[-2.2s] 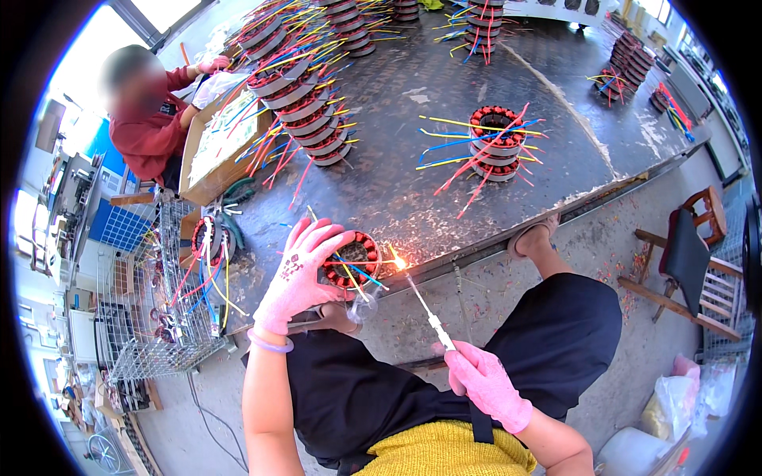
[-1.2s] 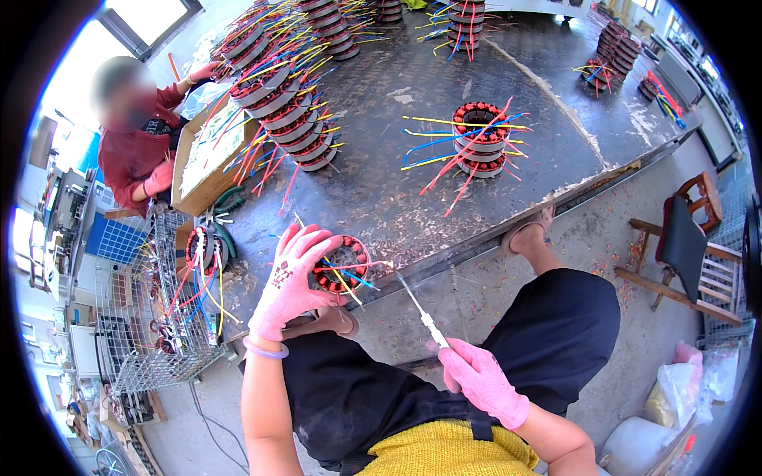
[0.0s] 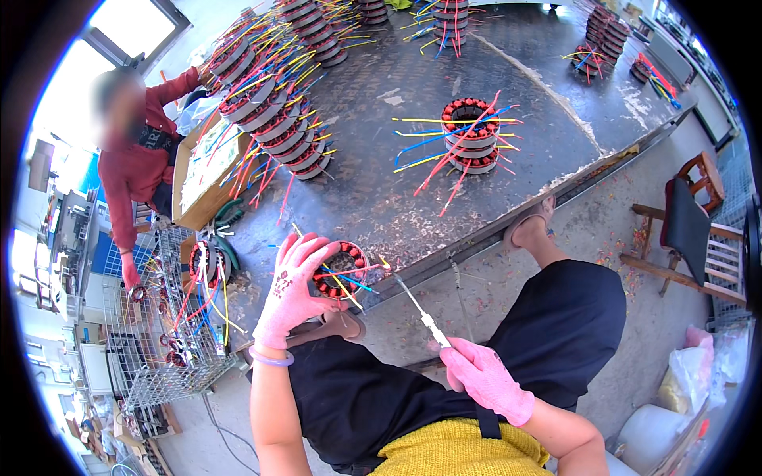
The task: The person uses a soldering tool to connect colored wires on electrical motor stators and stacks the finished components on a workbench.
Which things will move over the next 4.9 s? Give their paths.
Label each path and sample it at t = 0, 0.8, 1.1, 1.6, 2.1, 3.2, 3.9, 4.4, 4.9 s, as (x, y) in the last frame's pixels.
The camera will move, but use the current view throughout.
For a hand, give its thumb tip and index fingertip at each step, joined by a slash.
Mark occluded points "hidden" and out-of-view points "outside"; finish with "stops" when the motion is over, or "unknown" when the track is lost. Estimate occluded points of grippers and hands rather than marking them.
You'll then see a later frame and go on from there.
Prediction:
gas soldering torch: (432, 326) (430, 325) (430, 325) (429, 325) (429, 325) (488, 311) (537, 289) stops
motor stator with colored wires: hidden (339, 270) (340, 270) (340, 271) hidden (345, 276) (200, 85) (241, 86) (239, 87)
right hand: (445, 352)/(431, 351) (444, 351)/(432, 351) (443, 351)/(431, 350) (443, 351)/(430, 351) (441, 350)/(429, 349) (496, 341)/(477, 338) (546, 310)/(543, 341) (549, 305)/(544, 336) (550, 312)/(547, 339)

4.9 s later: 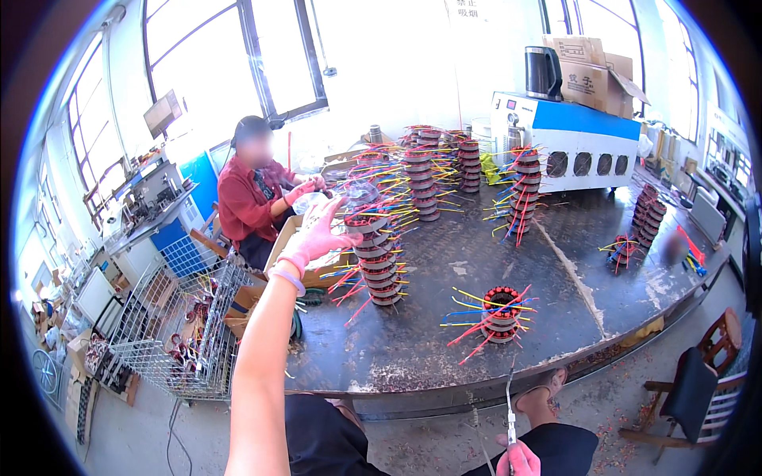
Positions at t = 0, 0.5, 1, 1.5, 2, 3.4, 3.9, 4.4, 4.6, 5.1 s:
gas soldering torch: (512, 425) (539, 408) (575, 369) (567, 367) (556, 373) (566, 368) (568, 366) (571, 362) stops
left hand: (354, 240)/(342, 198) (365, 347)/(352, 308) (380, 385)/(380, 352) (376, 390)/(375, 356) (372, 393)/(371, 357) (392, 289)/(355, 285) (403, 285)/(356, 281) (400, 288)/(356, 283) (399, 289)/(358, 281) (400, 299)/(371, 274)
right hand: (513, 445)/(505, 465) (545, 425)/(536, 444) (577, 376)/(566, 374) (573, 372)/(563, 367) (559, 375)/(546, 376) (565, 376)/(548, 378) (566, 377)/(549, 379) (568, 373)/(551, 375) stops

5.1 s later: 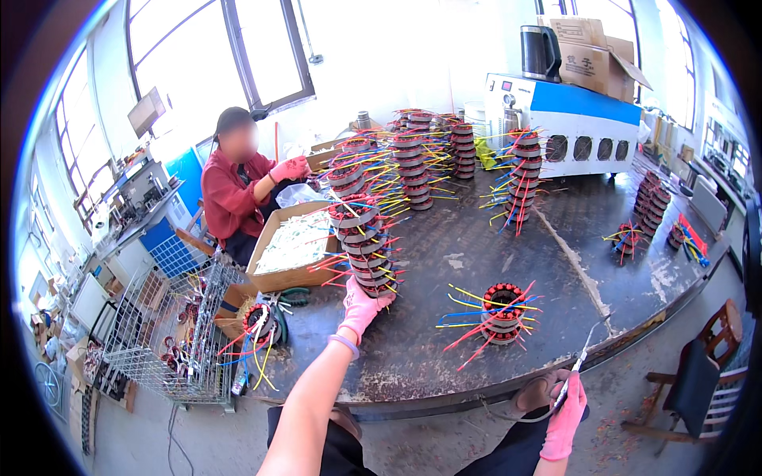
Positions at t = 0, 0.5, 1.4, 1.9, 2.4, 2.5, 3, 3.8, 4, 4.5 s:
tall stack of wired stators: (368, 252) (378, 254) (368, 251) (370, 249) (371, 251) (369, 249) (374, 249) (365, 246) (360, 241) (361, 239)
left hand: (394, 296)/(363, 270) (392, 306)/(382, 262) (402, 289)/(354, 289) (404, 287)/(359, 285) (403, 291)/(366, 278) (398, 292)/(365, 276) (386, 297)/(352, 277) (396, 284)/(351, 282) (389, 281)/(348, 275) (389, 283)/(344, 273)

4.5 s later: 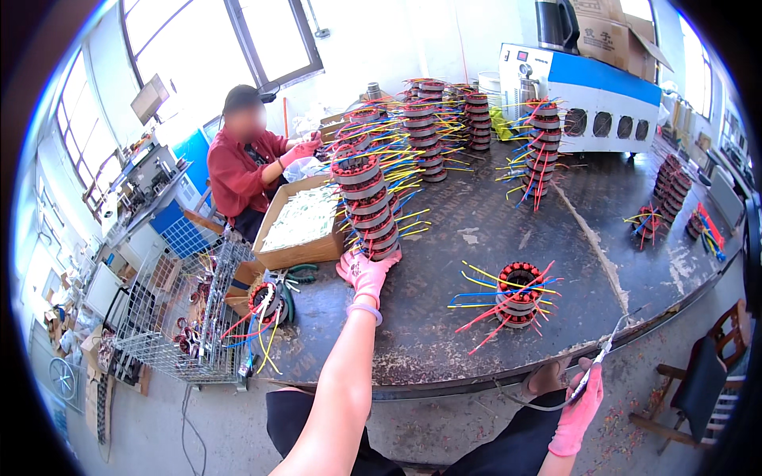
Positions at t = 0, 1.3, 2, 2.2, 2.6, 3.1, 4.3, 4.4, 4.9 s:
gas soldering torch: (602, 353) (602, 353) (600, 353) (599, 352) (602, 353) (602, 356) (593, 359) (597, 360) (524, 411)
motor stator with colored wires: (356, 170) (357, 177) (370, 189) (365, 182) (356, 162) stops
tall stack of wired stators: (370, 212) (372, 221) (383, 236) (379, 227) (368, 208) stops
motor stator with colored wires: (520, 280) (520, 280) (520, 280) (520, 280) (520, 280) (520, 280) (520, 280) (520, 281) (370, 356)
left hand: (400, 258)/(354, 248) (395, 270)/(367, 248) (404, 287)/(376, 260) (399, 279)/(370, 251) (386, 254)/(357, 239) (383, 247)/(349, 235) (510, 310)/(518, 250) (515, 309)/(518, 252) (378, 382)/(378, 324)
right hand: (599, 366)/(583, 363) (599, 364)/(583, 362) (596, 365)/(578, 363) (595, 364)/(578, 363) (596, 366)/(581, 364) (601, 368)/(584, 372) (589, 370)/(571, 369) (592, 369)/(575, 368) (525, 432)/(507, 433)

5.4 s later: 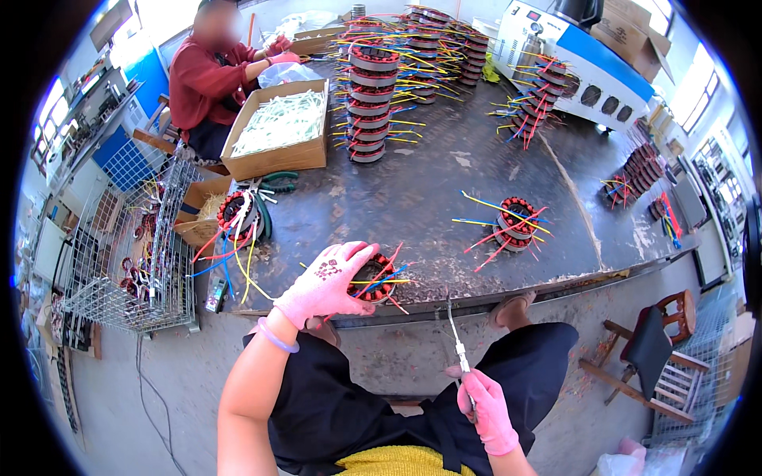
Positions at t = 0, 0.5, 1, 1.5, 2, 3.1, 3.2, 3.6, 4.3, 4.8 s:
gas soldering torch: (462, 355) (464, 361) (454, 360) (453, 366) (449, 365) (430, 370) stops
left hand: (368, 310)/(374, 245) (344, 297)/(357, 250) (341, 289)/(353, 254) (390, 306)/(379, 244) (398, 315)/(386, 244) (369, 308)/(374, 243) stops
right hand: (468, 374)/(448, 372) (469, 381)/(450, 380) (461, 380)/(441, 378) (461, 383)/(442, 386) (454, 385)/(438, 384) (436, 393)/(421, 387) stops

